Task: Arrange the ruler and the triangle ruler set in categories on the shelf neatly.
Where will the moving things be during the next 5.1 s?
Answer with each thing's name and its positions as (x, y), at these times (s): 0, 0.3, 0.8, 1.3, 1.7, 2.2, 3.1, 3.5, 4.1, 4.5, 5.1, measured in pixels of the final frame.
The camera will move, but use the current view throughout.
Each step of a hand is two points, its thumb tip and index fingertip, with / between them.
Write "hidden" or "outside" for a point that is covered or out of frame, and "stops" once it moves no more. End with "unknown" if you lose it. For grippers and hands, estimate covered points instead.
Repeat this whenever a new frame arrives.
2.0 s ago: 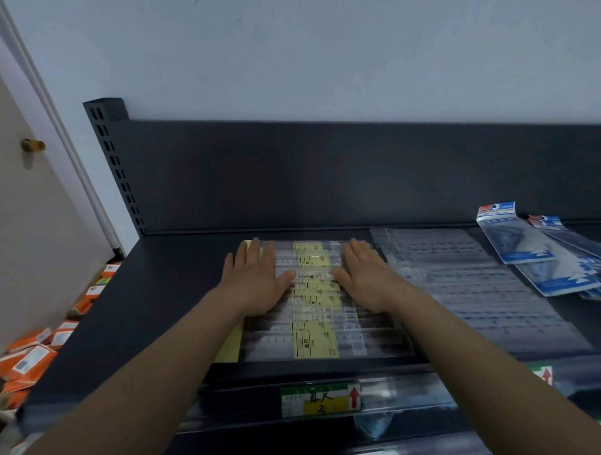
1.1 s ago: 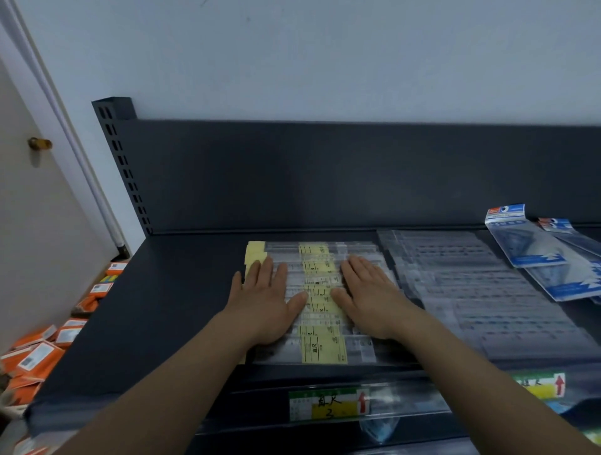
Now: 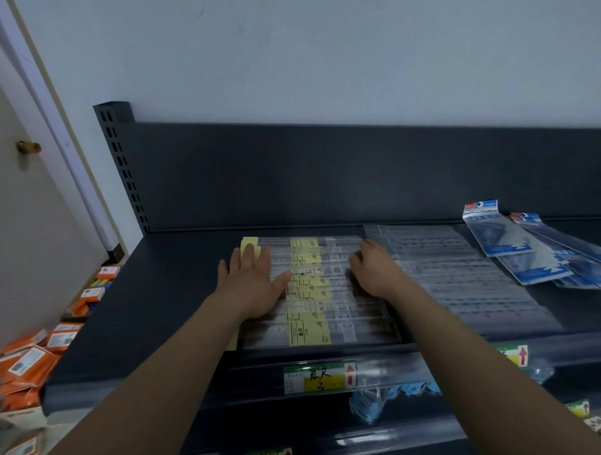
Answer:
bunch of blue-and-white triangle ruler packs: (495, 230) (495, 230) (495, 230) (495, 230) (495, 230) (495, 230) (499, 231) (521, 213) (590, 235) (566, 242) (574, 233)
blue-and-white triangle ruler pack: hidden hidden hidden hidden hidden outside (586, 237) (590, 230) hidden hidden hidden
left hand: (288, 271)/(265, 244) (285, 271)/(260, 246) (278, 260)/(255, 238) (291, 284)/(269, 256) (339, 270)/(337, 266) (561, 281)/(544, 268) (527, 235)/(497, 231) (537, 211)/(538, 210) outside/(599, 219) (576, 231)/(578, 222) (591, 224)/(578, 217)
right hand: (354, 257)/(363, 259) (353, 251)/(355, 245) (351, 249)/(353, 255) (335, 269)/(351, 247) (400, 273)/(400, 267) outside/(599, 291) (577, 246)/(584, 239) (598, 225)/(594, 231) outside (576, 245)/(574, 242) (592, 227)/(596, 231)

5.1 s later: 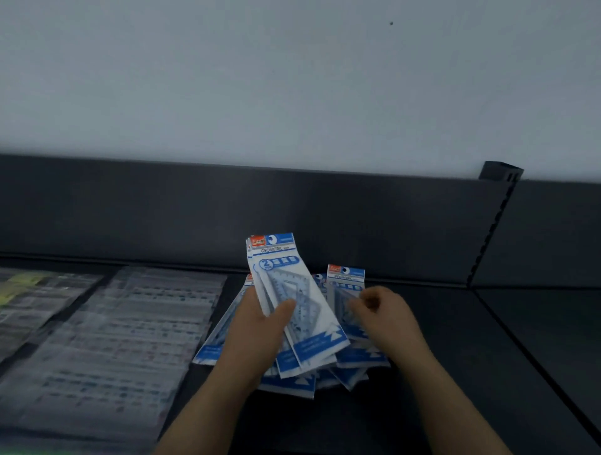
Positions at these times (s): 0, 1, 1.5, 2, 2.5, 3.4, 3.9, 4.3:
bunch of blue-and-white triangle ruler packs: (292, 304) (238, 286) (234, 303) (248, 301) (235, 287) (246, 318) (267, 295) (271, 292)
blue-and-white triangle ruler pack: hidden hidden (269, 289) (286, 291) (310, 280) hidden hidden hidden
blue-and-white triangle ruler pack: (289, 325) (289, 325) (289, 325) (289, 325) (289, 325) (310, 306) (325, 324) (303, 282)
left hand: (291, 296)/(288, 284) (228, 288)/(227, 276) (224, 305)/(226, 306) (238, 300)/(240, 302) (221, 284)/(228, 276) (242, 313)/(240, 304) (268, 282)/(271, 279) (278, 287)/(271, 278)
right hand: (346, 299)/(357, 304) (314, 298)/(308, 299) (293, 295)/(299, 283) (305, 305)/(311, 299) (319, 270)/(316, 281) (312, 323)/(326, 321) (344, 331)/(331, 310) (332, 284)/(332, 284)

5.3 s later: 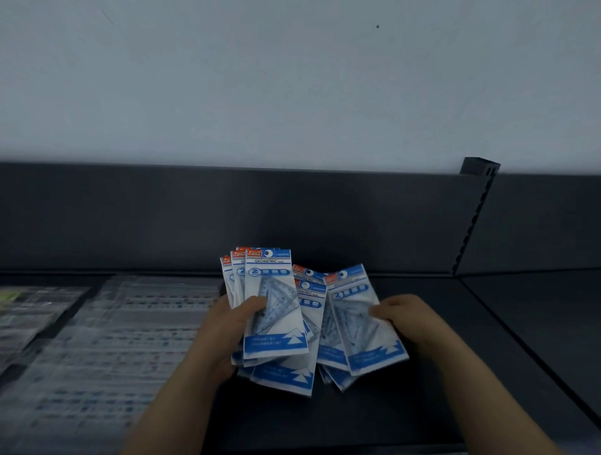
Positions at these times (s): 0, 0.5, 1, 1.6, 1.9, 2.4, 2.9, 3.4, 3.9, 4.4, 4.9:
bunch of blue-and-white triangle ruler packs: (269, 306) (293, 303) (256, 317) (295, 309) (308, 304) (401, 294) (444, 311) (458, 334) (442, 317) (404, 285) (402, 292)
blue-and-white triangle ruler pack: (363, 319) (303, 303) hidden hidden hidden hidden hidden hidden hidden hidden hidden
blue-and-white triangle ruler pack: (299, 342) (301, 334) (303, 325) (307, 305) hidden hidden hidden hidden hidden hidden hidden
left hand: (267, 299)/(267, 294) (293, 305)/(283, 286) (249, 316)/(252, 305) (294, 302)/(294, 286) (303, 298)/(304, 283) (326, 326)/(278, 286) (360, 336)/(354, 306) (435, 340)/(435, 317) (421, 324)/(414, 302) (387, 285)/(379, 262) (406, 280)/(394, 271)
right hand: (367, 312)/(372, 321) (331, 292)/(324, 300) (303, 316)/(313, 322) (314, 288)/(315, 290) (311, 307)/(306, 300) (397, 299)/(396, 301) (458, 309)/(456, 298) (488, 344)/(475, 312) (468, 324)/(472, 296) (427, 292)/(424, 267) (409, 278)/(403, 264)

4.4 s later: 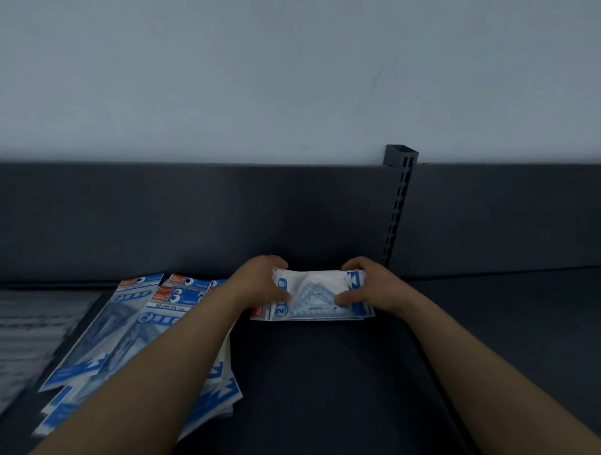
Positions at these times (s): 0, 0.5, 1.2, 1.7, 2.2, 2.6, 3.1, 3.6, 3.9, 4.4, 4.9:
bunch of blue-and-white triangle ruler packs: (315, 296) (311, 304) (311, 337) (309, 345) (290, 344) stops
bunch of blue-and-white triangle ruler packs: (106, 328) (106, 328) (106, 328) (106, 328) (116, 324) (117, 326) (117, 310) (75, 354) (85, 352) (66, 353) (109, 342)
blue-and-white triangle ruler pack: (131, 349) (131, 349) (131, 349) (131, 349) (122, 367) (134, 354) (180, 341) hidden hidden hidden hidden
blue-and-white triangle ruler pack: hidden hidden hidden hidden hidden hidden (132, 377) (146, 365) (142, 367) (133, 336) hidden
left hand: (289, 296)/(288, 268) (310, 291)/(307, 278) (299, 347)/(296, 310) (183, 329)/(172, 309) (135, 338)/(114, 340) (138, 320)/(119, 329) (111, 313)/(103, 315) (63, 346)/(72, 340) (71, 349)/(81, 337) (69, 347)/(79, 329) (95, 345)/(89, 328)
right hand: (335, 304)/(341, 274) (317, 288)/(319, 270) (326, 356)/(330, 310) (299, 352)/(299, 311) (143, 349)/(176, 317) (179, 319)/(185, 305) (218, 303)/(205, 303) (182, 333)/(188, 323) (167, 342)/(185, 320) (144, 336)/(159, 313) (173, 337)/(181, 329)

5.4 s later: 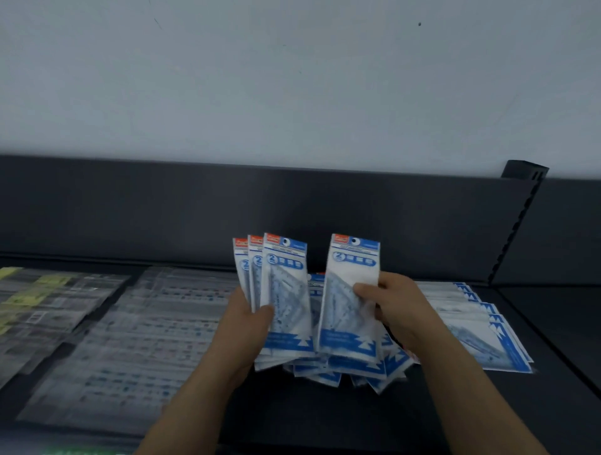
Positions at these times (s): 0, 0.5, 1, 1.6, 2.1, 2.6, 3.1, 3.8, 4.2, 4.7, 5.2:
bunch of blue-and-white triangle ruler packs: (280, 300) (299, 318) (286, 313) (288, 315) (306, 309) (295, 301) (264, 294) (264, 310) (255, 309) (294, 309) (360, 303)
blue-and-white triangle ruler pack: hidden (355, 325) (361, 324) (371, 313) (345, 295) hidden hidden hidden hidden hidden hidden
blue-and-white triangle ruler packs: hidden hidden hidden hidden hidden hidden (311, 319) (313, 308) (332, 282) hidden hidden
left hand: (270, 302)/(268, 284) (290, 323)/(277, 305) (273, 314)/(270, 299) (275, 314)/(272, 301) (298, 303)/(297, 295) (292, 291)/(290, 282) (257, 293)/(255, 283) (252, 309)/(252, 297) (243, 307)/(245, 296) (273, 309)/(267, 291) (327, 281)/(335, 277)
right hand: (353, 286)/(348, 280) (344, 333)/(368, 315) (383, 304)/(378, 314) (397, 302)/(390, 310) (372, 289)/(363, 294) (305, 375)/(317, 284) (314, 321)/(333, 276) (318, 309)/(325, 313) (347, 280)/(340, 285) (323, 296)/(323, 297) (358, 300)/(362, 298)

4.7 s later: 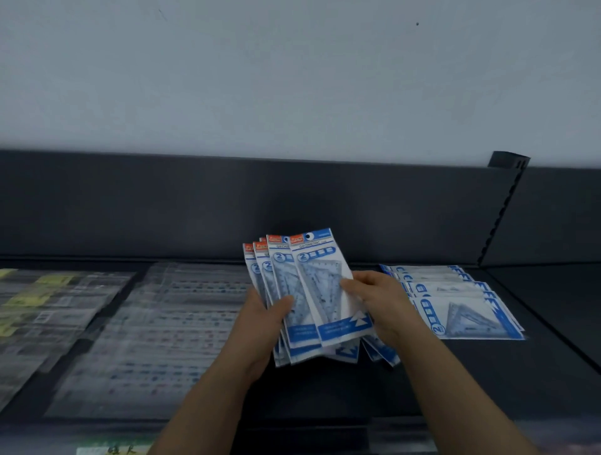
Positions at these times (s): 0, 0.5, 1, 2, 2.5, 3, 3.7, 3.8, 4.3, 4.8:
bunch of blue-and-white triangle ruler packs: (310, 295) (372, 285) (492, 286) (464, 323) (471, 349) (472, 351) (500, 349) stops
bunch of blue-and-white triangle ruler packs: hidden (300, 295) (300, 295) (300, 295) (300, 295) (300, 295) (294, 294) (293, 293) (305, 276) (293, 292)
blue-and-white triangle ruler pack: hidden hidden (338, 275) (338, 275) (338, 275) (338, 275) (333, 270) (336, 270) (311, 271) hidden
blue-and-white triangle ruler pack: hidden hidden hidden (321, 318) (321, 318) (321, 318) (321, 318) (321, 318) (321, 318) (330, 300)
left hand: (291, 294)/(283, 278) (345, 265)/(348, 262) (365, 325)/(364, 298) (461, 318)/(447, 283) (503, 366)/(464, 316) (439, 315)/(428, 307) (308, 296)/(291, 292) (309, 297)/(291, 288) (308, 273)/(302, 263) (287, 294)/(296, 292)
right hand: (338, 280)/(338, 281) (374, 281)/(374, 280) (504, 291)/(503, 277) (505, 343)/(487, 291) (522, 366)/(500, 321) (493, 330)/(477, 296) (340, 297)/(352, 280) (344, 288)/(353, 278) (322, 279)/(323, 285) (332, 296)/(333, 288)

